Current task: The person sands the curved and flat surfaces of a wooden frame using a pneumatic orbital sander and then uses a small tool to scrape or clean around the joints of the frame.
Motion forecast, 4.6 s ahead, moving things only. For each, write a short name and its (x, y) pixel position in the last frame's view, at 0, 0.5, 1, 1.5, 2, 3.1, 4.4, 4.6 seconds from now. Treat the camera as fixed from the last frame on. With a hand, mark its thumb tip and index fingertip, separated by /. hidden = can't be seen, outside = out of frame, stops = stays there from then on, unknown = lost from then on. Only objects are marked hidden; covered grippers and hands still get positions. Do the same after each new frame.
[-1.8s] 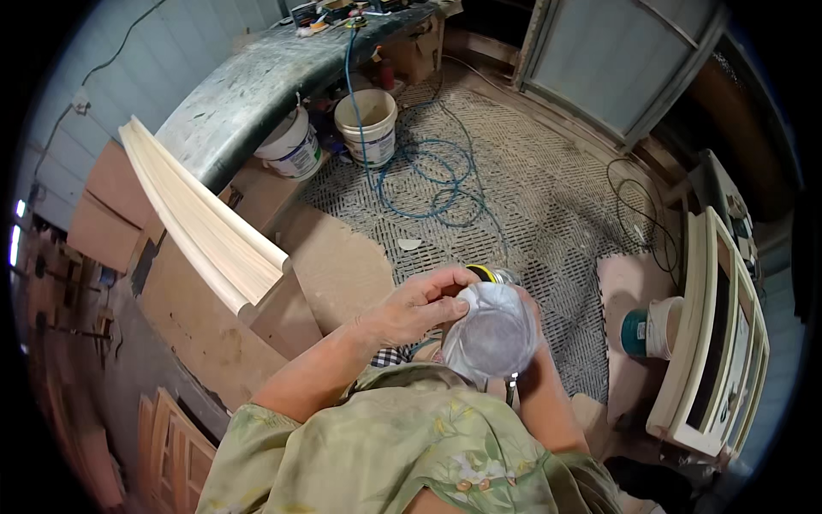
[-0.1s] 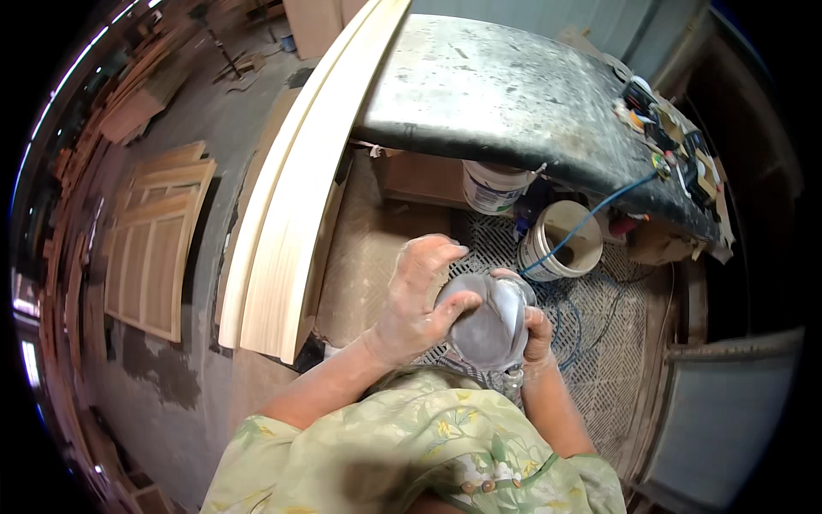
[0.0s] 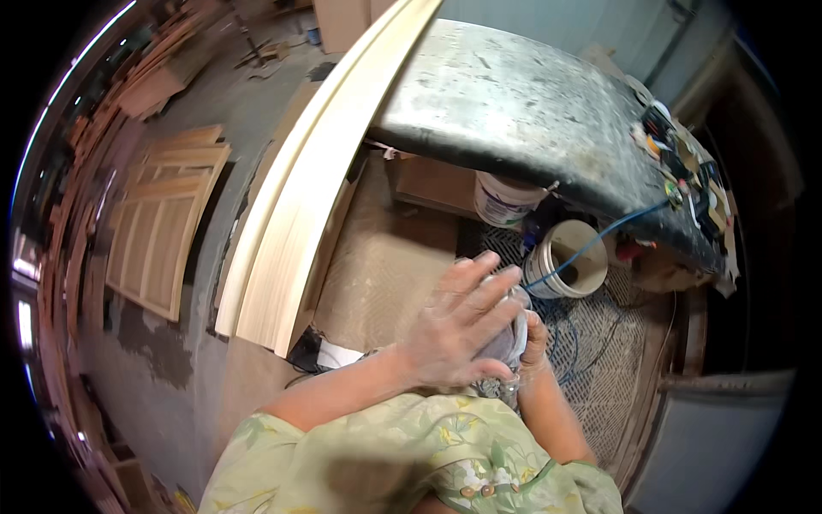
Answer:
pneumatic orbital sander with sandpaper pad: (509, 334) (428, 245) (317, 197) (311, 210) (290, 270) (308, 200) (284, 282) (299, 233)
left hand: (514, 362)/(515, 299) (435, 253)/(412, 211) (264, 256)/(253, 271) (258, 256)/(265, 262) (246, 249)/(270, 254) (258, 261)/(261, 252) (247, 252)/(257, 245) (254, 288)/(245, 264)
right hand: (524, 316)/(494, 284) (437, 229)/(417, 216) (327, 204)/(310, 163) (321, 223)/(301, 178) (298, 286)/(279, 241) (306, 215)/(309, 172) (292, 289)/(280, 247) (291, 249)/(298, 208)

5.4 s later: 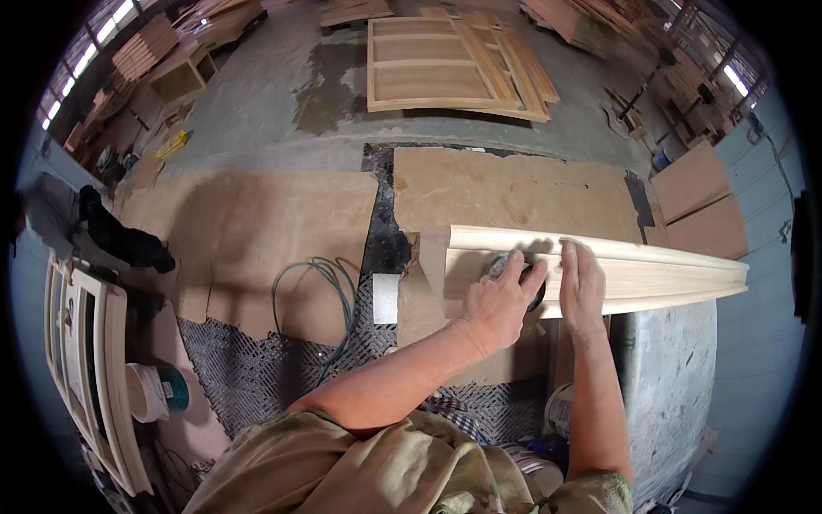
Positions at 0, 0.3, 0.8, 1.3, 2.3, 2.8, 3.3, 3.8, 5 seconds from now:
pneumatic orbital sander with sandpaper pad: (516, 276) (498, 277) (484, 286) (481, 291) (441, 279) (450, 283) (462, 279) (460, 282) (633, 277)
left hand: (512, 314)/(532, 261) (494, 311)/(509, 259) (484, 316)/(491, 266) (483, 324)/(478, 274) (437, 311)/(433, 259) (445, 307)/(440, 260) (453, 313)/(453, 263) (463, 314)/(465, 262) (604, 256)/(579, 239)
right hand: (563, 247)/(555, 245) (552, 222)/(558, 232) (552, 227)/(555, 238) (561, 229)/(563, 235) (559, 227)/(561, 234) (562, 229)/(564, 233) (561, 227)/(563, 234) (563, 230)/(565, 234) (629, 281)/(651, 270)

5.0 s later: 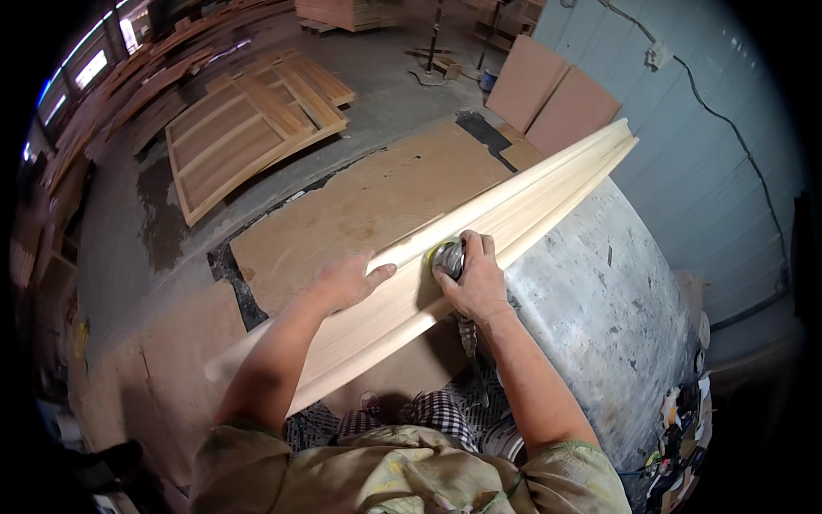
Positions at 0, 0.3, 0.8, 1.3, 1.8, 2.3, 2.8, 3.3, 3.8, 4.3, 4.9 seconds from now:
pneumatic orbital sander with sandpaper pad: (448, 260) (535, 212) (583, 177) (445, 266) (493, 239) (489, 240) (465, 254) (466, 252) (481, 247) (459, 261) (480, 246)
left hand: (390, 269)/(365, 262) (386, 282)/(367, 274) (363, 298)/(355, 275) (382, 268)/(368, 263) (373, 281)/(367, 270) (376, 278)/(368, 269) (372, 279)/(367, 266) (360, 282)/(361, 262) (370, 284)/(372, 268) (374, 280)/(369, 269) (370, 283)/(363, 269)
right hand: (446, 268)/(469, 235) (526, 215)/(545, 197) (576, 175)/(593, 167) (449, 281)/(465, 239) (492, 254)/(507, 220) (481, 256)/(498, 225) (462, 271)/(481, 235) (459, 271)/(478, 236) (476, 265)/(494, 231) (460, 277)/(479, 241) (478, 262)/(496, 229)

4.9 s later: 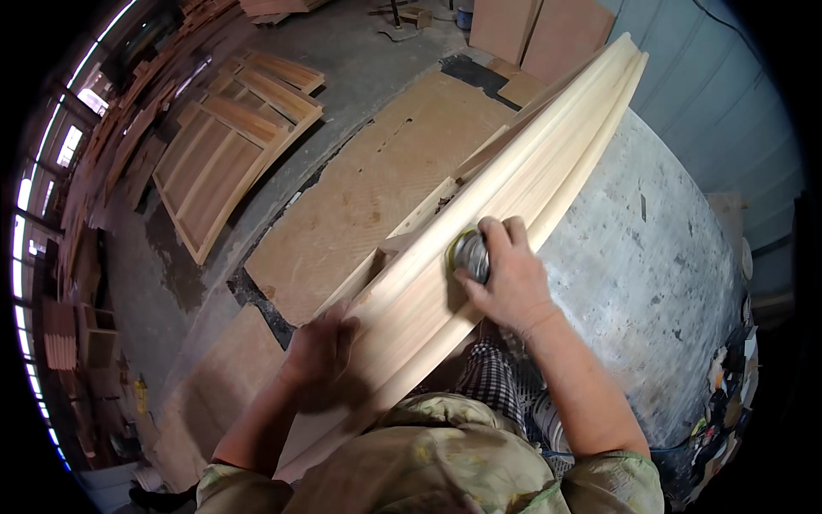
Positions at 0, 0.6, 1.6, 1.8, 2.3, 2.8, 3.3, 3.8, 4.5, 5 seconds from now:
pneumatic orbital sander with sandpaper pad: (470, 254) (493, 236) (591, 122) (561, 166) (473, 255) (461, 280) (350, 397) (436, 364) (501, 371) (582, 263)
left hand: (351, 327)/(343, 309) (355, 321)/(348, 304) (401, 288)/(390, 263) (428, 244)/(412, 249) (318, 352)/(328, 334) (293, 381)/(301, 382) (301, 389)/(312, 372) (297, 424)/(304, 399) (247, 219)/(248, 225) (296, 148)/(294, 156)
right hand: (473, 272)/(487, 228) (484, 257)/(501, 218) (584, 119)/(599, 107) (552, 168)/(571, 139) (467, 273)/(486, 225) (446, 287)/(486, 245) (338, 407)/(368, 382) (415, 365)/(459, 348) (484, 356)/(523, 358) (566, 246)/(595, 255)

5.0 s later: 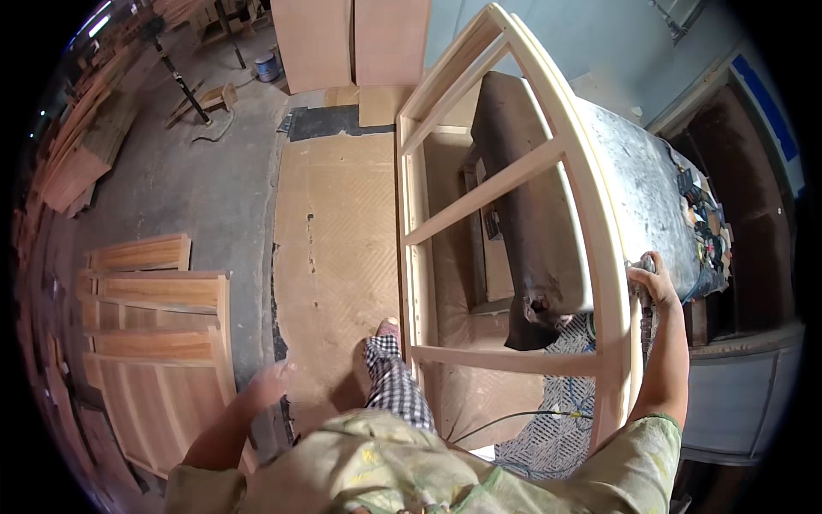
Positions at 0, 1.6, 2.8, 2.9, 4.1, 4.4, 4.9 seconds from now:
pneumatic orbital sander with sandpaper pad: (642, 274) (547, 75) (509, 25) (508, 22) (508, 26) (506, 25) (518, 30)
left hand: (290, 367)/(289, 373) (496, 39)/(495, 48) (485, 33)/(486, 46) (486, 33)/(486, 46) (491, 40)/(495, 54) (494, 46)/(493, 58) (477, 45)/(470, 30)
right hand: (630, 273)/(640, 260) (544, 77)/(551, 74) (507, 24)/(514, 23) (506, 22)/(513, 22) (504, 23)/(511, 21) (503, 22)/(510, 20) (511, 28)/(520, 30)

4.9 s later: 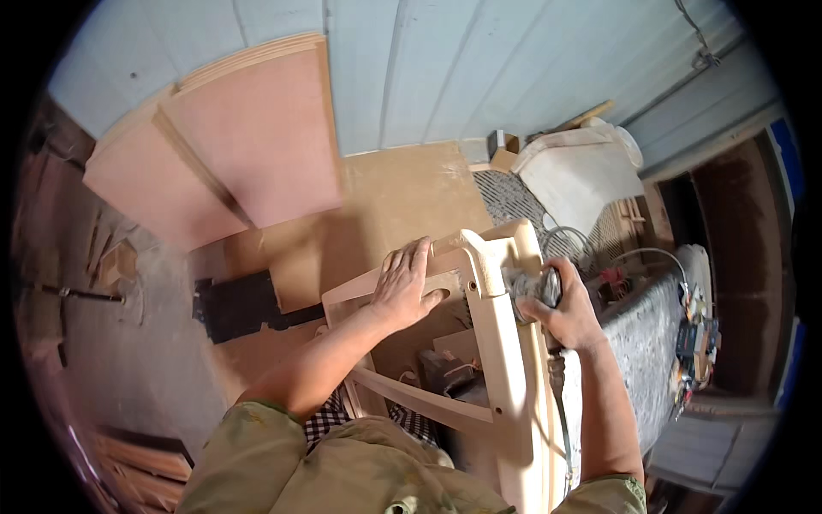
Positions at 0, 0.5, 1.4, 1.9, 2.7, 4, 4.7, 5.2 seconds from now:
pneumatic orbital sander with sandpaper pad: (537, 289) (537, 263) (514, 233) (443, 268) (357, 298) (359, 298) (471, 255) (394, 287)
left hand: (438, 290)/(421, 240) (436, 292)/(437, 261) (437, 308)/(436, 267) (410, 326)/(379, 286) (380, 311)/(393, 331) (386, 316)/(393, 329) (368, 308)/(382, 320) (366, 307)/(383, 314)
right hand: (521, 299)/(540, 263) (524, 273)/(548, 256) (506, 241)/(512, 217) (432, 276)/(440, 269) (350, 299)/(355, 294) (351, 300)/(358, 293) (465, 263)/(472, 254) (388, 289)/(395, 281)

